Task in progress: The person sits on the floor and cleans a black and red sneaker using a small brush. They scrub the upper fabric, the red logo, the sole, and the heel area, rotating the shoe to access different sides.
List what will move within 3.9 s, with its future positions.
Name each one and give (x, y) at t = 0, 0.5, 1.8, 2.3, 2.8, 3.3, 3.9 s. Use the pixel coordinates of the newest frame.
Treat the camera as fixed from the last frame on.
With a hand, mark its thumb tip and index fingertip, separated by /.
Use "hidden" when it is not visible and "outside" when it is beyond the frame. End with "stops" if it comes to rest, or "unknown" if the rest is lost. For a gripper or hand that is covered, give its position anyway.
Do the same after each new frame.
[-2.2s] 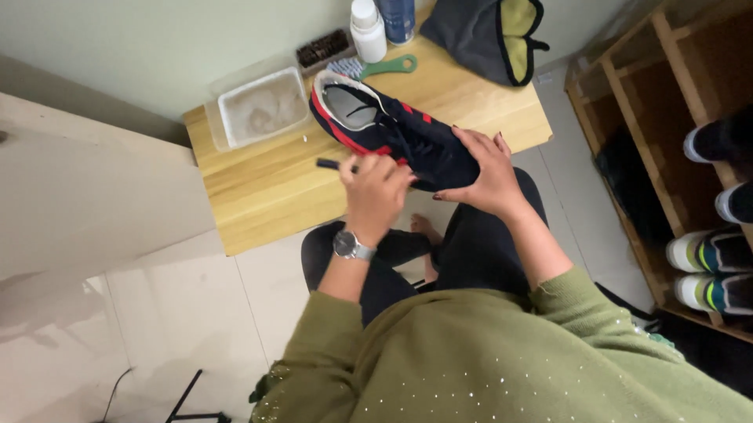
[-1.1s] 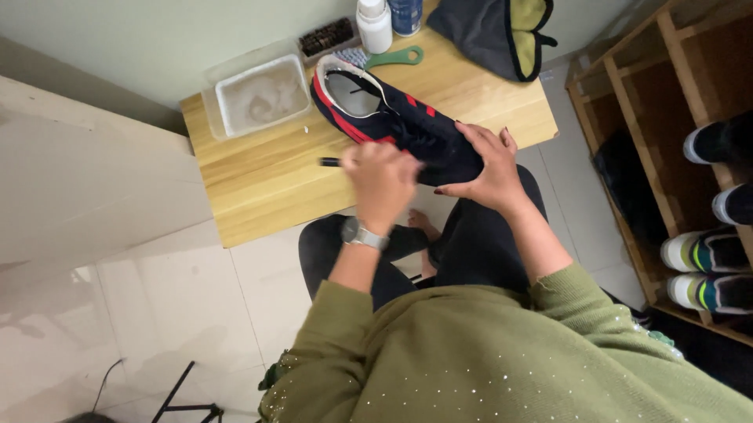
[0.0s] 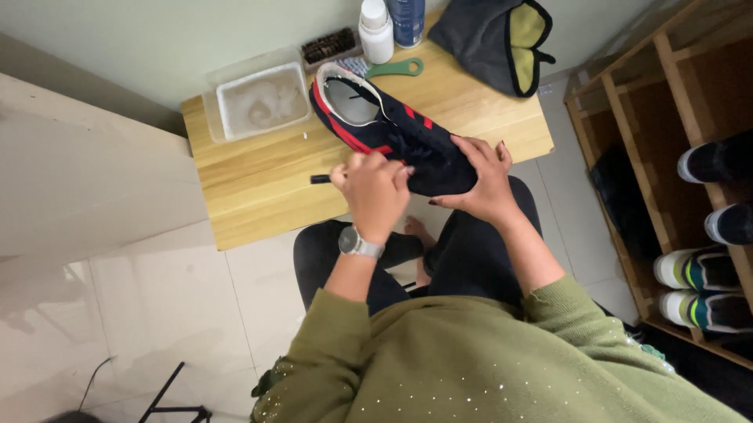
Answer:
thin black brush: (362, 175) (330, 171) (374, 172) (386, 165) (389, 161) (394, 165) (384, 164)
left hand: (403, 173)/(401, 173) (366, 161)/(364, 161) (412, 180)/(408, 181) (426, 167)/(425, 172) (431, 162)/(426, 165) (441, 173)/(435, 173) (426, 172)/(426, 171)

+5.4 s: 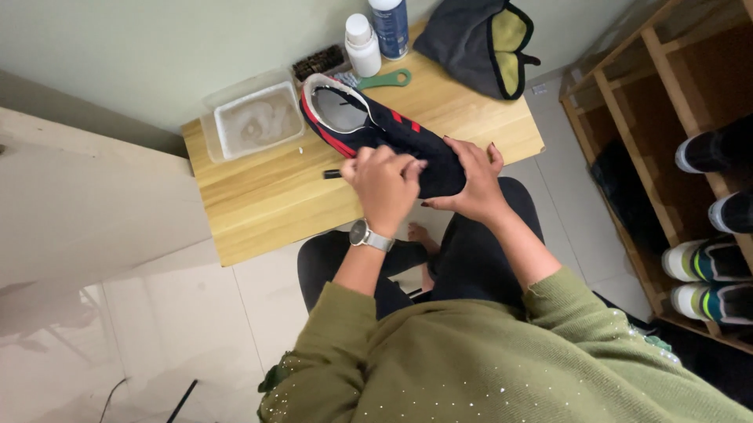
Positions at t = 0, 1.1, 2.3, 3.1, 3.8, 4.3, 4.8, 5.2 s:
black and red sneaker: (382, 133) (381, 128) (403, 146) (390, 125) (422, 174) (442, 174) (437, 180) (432, 168)
thin black brush: (376, 169) (379, 158) (312, 194) (251, 228) (312, 214) (327, 200) (349, 203) (362, 209)
left hand: (417, 165)/(414, 165) (418, 164)/(417, 165) (348, 183)/(348, 181) (271, 210)/(264, 212) (354, 204)/(349, 205) (382, 205)/(375, 212) (403, 217)/(401, 225) (413, 218)/(419, 229)
right hand: (430, 205)/(446, 140) (428, 207)/(444, 142) (461, 199)/(468, 133) (405, 160)/(416, 140) (438, 203)/(447, 195) (468, 209)/(477, 207) (464, 212)/(479, 214) (448, 204)/(462, 211)

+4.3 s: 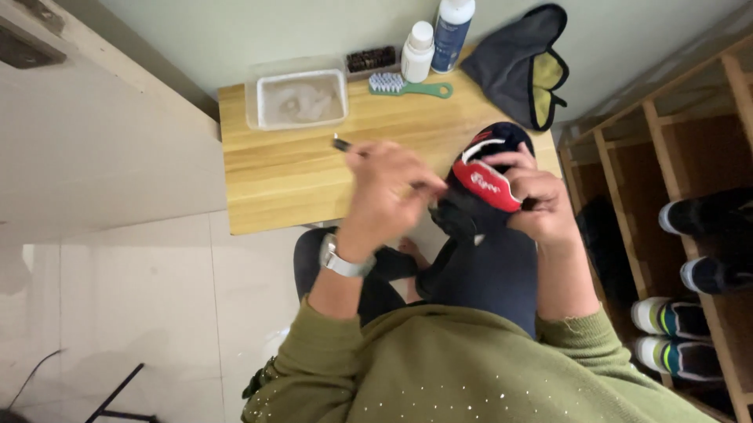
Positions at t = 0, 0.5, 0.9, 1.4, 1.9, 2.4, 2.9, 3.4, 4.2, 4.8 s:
black and red sneaker: (485, 179) (483, 182) (479, 170) (468, 176) (468, 175) (473, 178) (473, 179) (484, 191) (491, 190) (496, 188)
thin black brush: (394, 174) (413, 181) (428, 188) (396, 178) (386, 183) (419, 193) (408, 194) (411, 191) (439, 203) (422, 200)
left hand: (444, 189)/(440, 193) (462, 203)/(463, 208) (476, 204)/(481, 214) (428, 187)/(445, 192) (416, 196)/(436, 188) (460, 197)/(466, 207) (443, 197)/(453, 206) (446, 192)/(453, 195) (484, 204)/(489, 216) (459, 200)/(457, 205)
right hand: (502, 216)/(514, 213) (503, 215)/(519, 219) (487, 207)/(501, 214) (481, 209)/(491, 211) (472, 206)/(482, 211) (489, 207)/(508, 216) (500, 202)/(519, 211) (536, 195)/(544, 213) (572, 187)/(556, 205) (576, 185)/(568, 201)

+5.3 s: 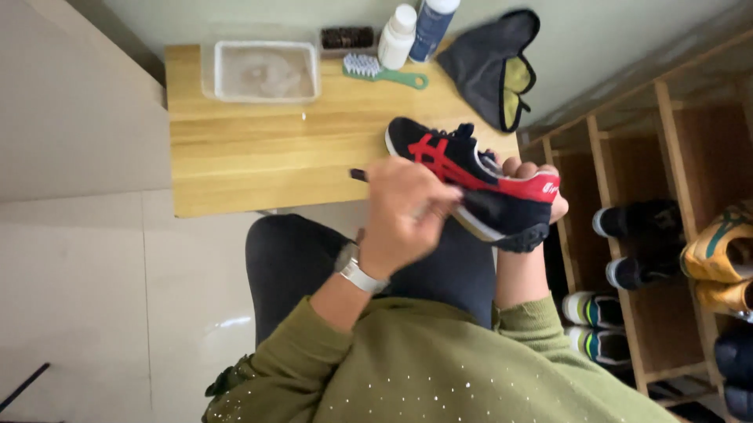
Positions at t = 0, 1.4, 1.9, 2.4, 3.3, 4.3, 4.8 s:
black and red sneaker: (471, 182) (480, 180) (486, 182) (476, 182) (472, 172) (472, 162) (456, 162)
thin black brush: (424, 188) (442, 200) (414, 177) (424, 179) (423, 186) (403, 181) (365, 163)
left hand: (457, 193)/(458, 202) (486, 210)/(483, 223) (450, 177)/(460, 187) (449, 178)/(469, 194) (449, 196)/(468, 214) (445, 198)/(454, 210) (393, 183)/(414, 186)
right hand: (554, 179)/(538, 196) (553, 187)/(549, 195) (508, 202)/(527, 210) (503, 201)/(512, 214) (490, 191)/(502, 208) (485, 193)/(494, 202) (460, 201)/(470, 200)

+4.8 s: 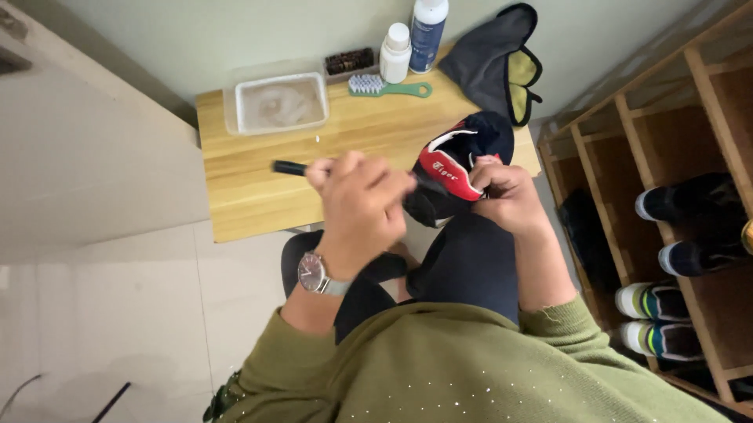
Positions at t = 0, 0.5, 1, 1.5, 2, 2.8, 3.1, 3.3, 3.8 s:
black and red sneaker: (459, 165) (454, 119) (517, 117) (529, 139) (552, 164) (592, 169) (583, 179) (603, 175) (588, 173)
thin black brush: (359, 176) (364, 162) (404, 157) (423, 158) (460, 168) (419, 194) (459, 195) (404, 192) (459, 192)
left hand: (387, 192)/(407, 193) (390, 156)/(414, 159) (434, 146)/(442, 144) (454, 146)/(455, 137) (496, 163)/(506, 162) (454, 185)/(463, 178) (491, 190)/(505, 192) (437, 187)/(447, 185) (502, 188)/(514, 195)
right hand: (468, 202)/(476, 200) (457, 152)/(474, 140) (512, 134)/(536, 143) (562, 121)/(564, 131) (531, 192)/(561, 140) (614, 204)/(663, 138) (603, 218)/(635, 151) (639, 215)/(683, 147) (592, 215)/(624, 152)

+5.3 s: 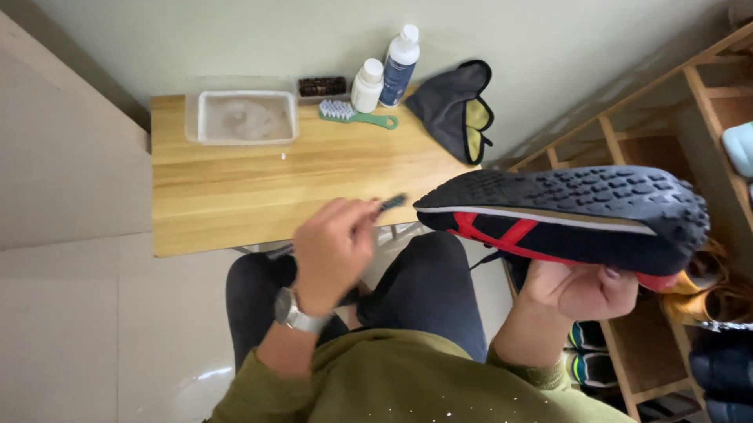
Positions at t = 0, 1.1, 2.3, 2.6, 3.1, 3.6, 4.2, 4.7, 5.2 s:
black and red sneaker: (565, 221) (514, 219) (425, 182) (403, 168) (403, 169) (423, 200) (399, 183) (393, 184) (384, 183)
thin black brush: (353, 221) (437, 239) (293, 219) (312, 229) (343, 236) (353, 228) (356, 199) (331, 185) (340, 188)
left hand: (369, 214)/(379, 207) (467, 236)/(491, 243) (305, 212)/(308, 205) (332, 215)/(332, 207) (368, 228)/(369, 220) (375, 219)/(377, 213) (377, 209)/(389, 212) (354, 201)/(366, 195) (362, 202)/(373, 200)
right hand: (608, 264)/(648, 218) (519, 267)/(529, 212) (396, 241)/(397, 238) (441, 235)/(431, 230) (403, 245)/(425, 232) (484, 228)/(496, 182) (464, 195)/(472, 168) (453, 201)/(462, 175) (447, 200)/(457, 176)

